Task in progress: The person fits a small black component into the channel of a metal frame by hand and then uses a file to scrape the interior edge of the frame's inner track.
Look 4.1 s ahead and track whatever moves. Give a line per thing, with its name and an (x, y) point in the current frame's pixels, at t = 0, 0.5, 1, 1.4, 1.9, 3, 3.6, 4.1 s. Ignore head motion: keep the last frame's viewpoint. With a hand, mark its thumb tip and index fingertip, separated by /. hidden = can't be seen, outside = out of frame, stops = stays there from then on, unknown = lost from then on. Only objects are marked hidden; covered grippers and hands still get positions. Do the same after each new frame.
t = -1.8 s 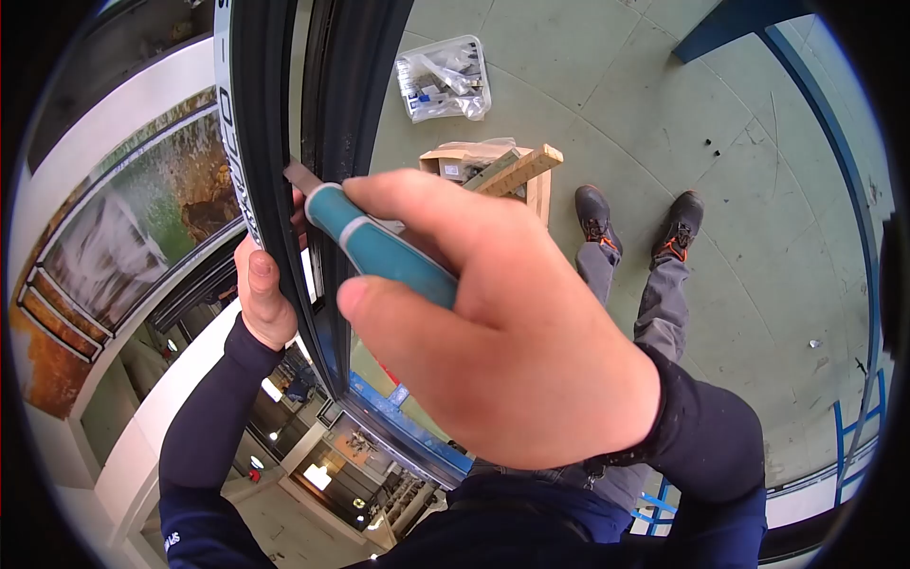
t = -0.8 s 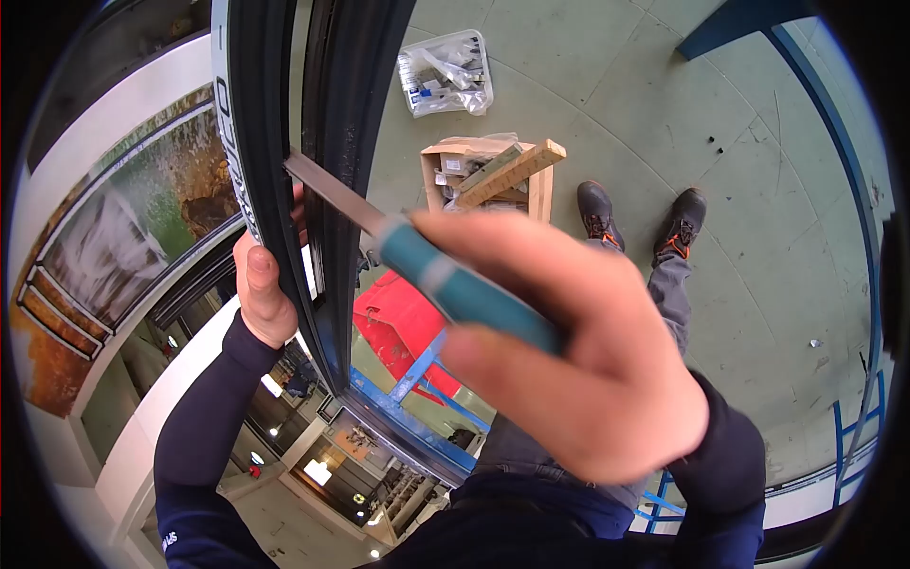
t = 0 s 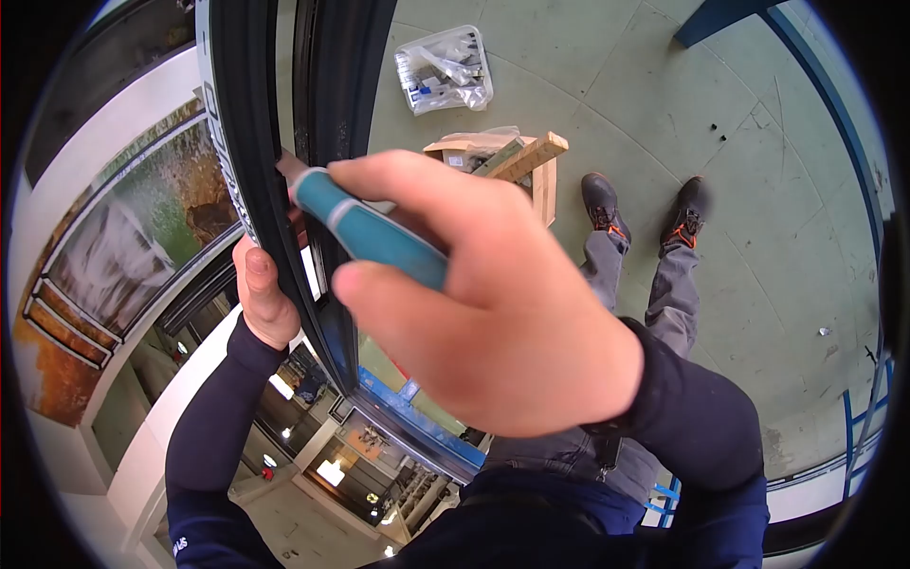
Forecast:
metal file with teal handle: (313, 189) (461, 303) (449, 328) (430, 304) (434, 260) (403, 253) (370, 236) (353, 230)
left hand: (245, 254)/(299, 190) (232, 256)/(290, 190) (212, 266)/(282, 193) (225, 273)/(301, 185) (207, 257)/(271, 193) (233, 257)/(291, 192) (237, 260)/(289, 194) (244, 259)/(295, 194)
right hand: (400, 297)/(372, 238) (562, 427)/(550, 345) (583, 428)/(573, 377) (553, 393)/(533, 334) (503, 332)/(473, 244) (479, 348)/(429, 253) (426, 352)/(417, 250) (467, 355)/(404, 237)

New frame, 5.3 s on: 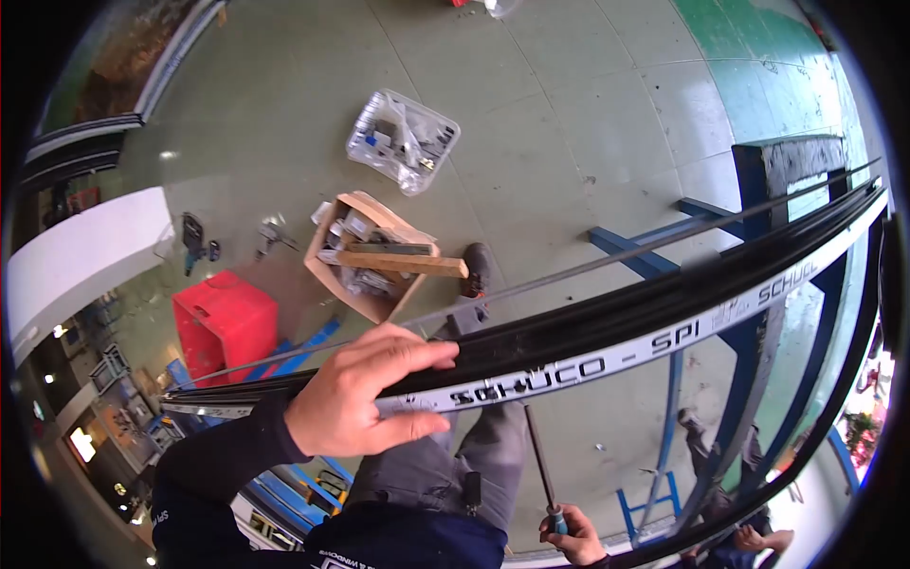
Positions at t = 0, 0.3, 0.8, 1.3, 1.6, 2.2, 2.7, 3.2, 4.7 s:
metal file with teal handle: (545, 481) (543, 497) (555, 364) (552, 381) (550, 390) (544, 392) (531, 407) (527, 403) (449, 430)
left hand: (444, 427)/(451, 346) (445, 376)/(464, 313) (509, 334)/(531, 298) (499, 285)/(508, 277) (488, 337)/(526, 302) (442, 324)/(435, 305) (293, 376)/(279, 342) (292, 362)/(272, 337) (414, 399)/(390, 350)
right hand: (547, 533)/(547, 507) (532, 501)/(534, 502) (542, 487)/(537, 483) (532, 486)/(534, 486) (532, 475)/(533, 473) (529, 463)/(532, 455) (535, 446)/(527, 448) (517, 418)/(518, 419) (477, 485)/(484, 450)

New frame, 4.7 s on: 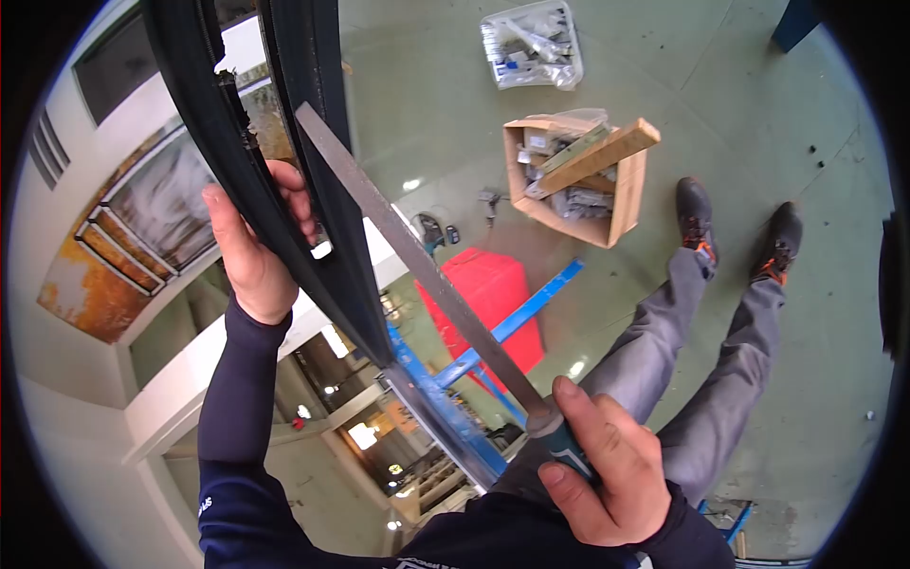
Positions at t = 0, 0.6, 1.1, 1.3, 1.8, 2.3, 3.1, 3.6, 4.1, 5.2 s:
metal file with teal handle: (462, 313) (413, 312) (324, 237) (283, 228) (271, 232) (238, 188) (246, 233) (259, 228) (236, 183) (270, 192)
left hand: (197, 189)/(291, 171) (201, 188)/(285, 131) (206, 188)/(291, 182) (202, 186)/(289, 180) (207, 192)/(302, 188) (220, 192)/(306, 182) (213, 193)/(300, 185) (217, 195)/(297, 179) (223, 199)/(302, 174) (211, 184)/(281, 186)
right hand: (554, 472)/(558, 382) (516, 435)/(478, 343) (401, 396)/(377, 301) (348, 391)/(337, 306) (279, 398)/(283, 271) (297, 375)/(270, 298) (324, 434)/(309, 365) (329, 422)/(319, 332) (309, 394)/(302, 265) (341, 369)/(309, 217)

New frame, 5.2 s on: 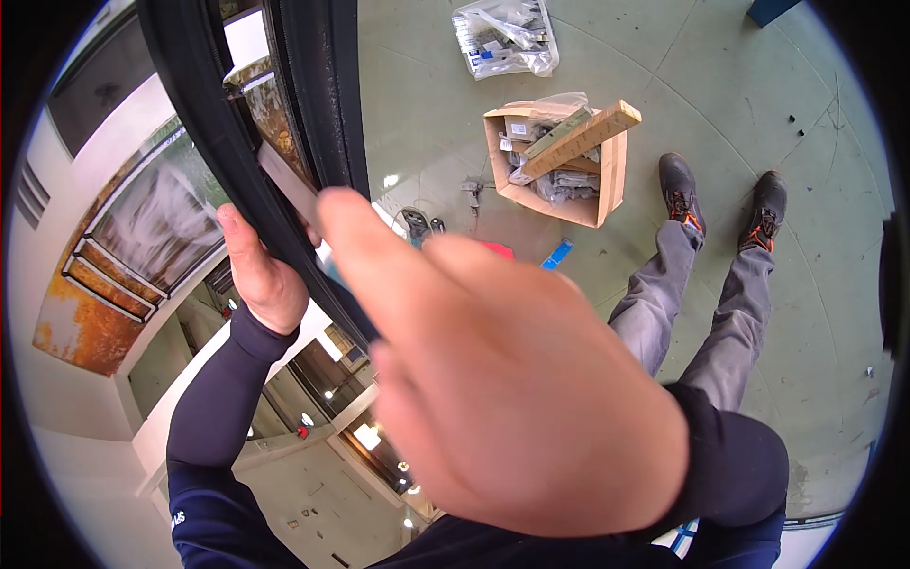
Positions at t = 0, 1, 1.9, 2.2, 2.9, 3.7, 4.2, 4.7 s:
metal file with teal handle: (309, 211) (326, 266) (322, 237) (334, 233) (360, 251) (431, 272) (434, 273) (366, 267)
left hand: (213, 204)/(285, 199) (215, 215)/(298, 191) (213, 218)/(291, 181) (212, 215)/(282, 177) (216, 216)/(270, 167) (194, 240)/(282, 193) (188, 227)/(283, 200) (204, 222)/(271, 183)
right hand: (401, 376)/(352, 232) (372, 386)/(361, 239) (416, 414)/(376, 272) (398, 403)/(360, 264) (409, 366)/(382, 233) (593, 432)/(535, 293) (588, 421)/(520, 280) (470, 422)/(426, 238)

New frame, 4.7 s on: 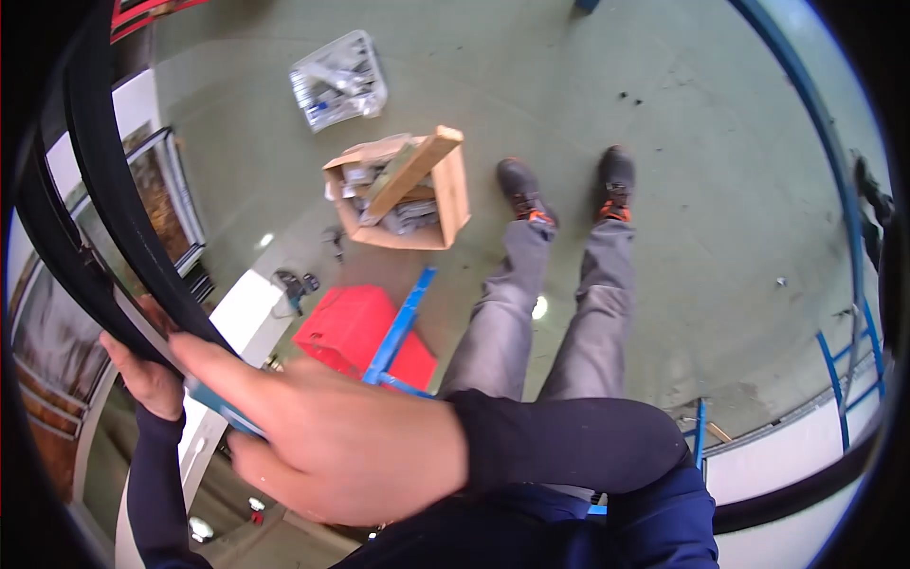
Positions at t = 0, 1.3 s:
metal file with teal handle: (178, 367) outside
left hand: (99, 339)/(138, 295) (121, 386)/(70, 350)
right hand: (261, 451)/(212, 338) outside/(624, 564)

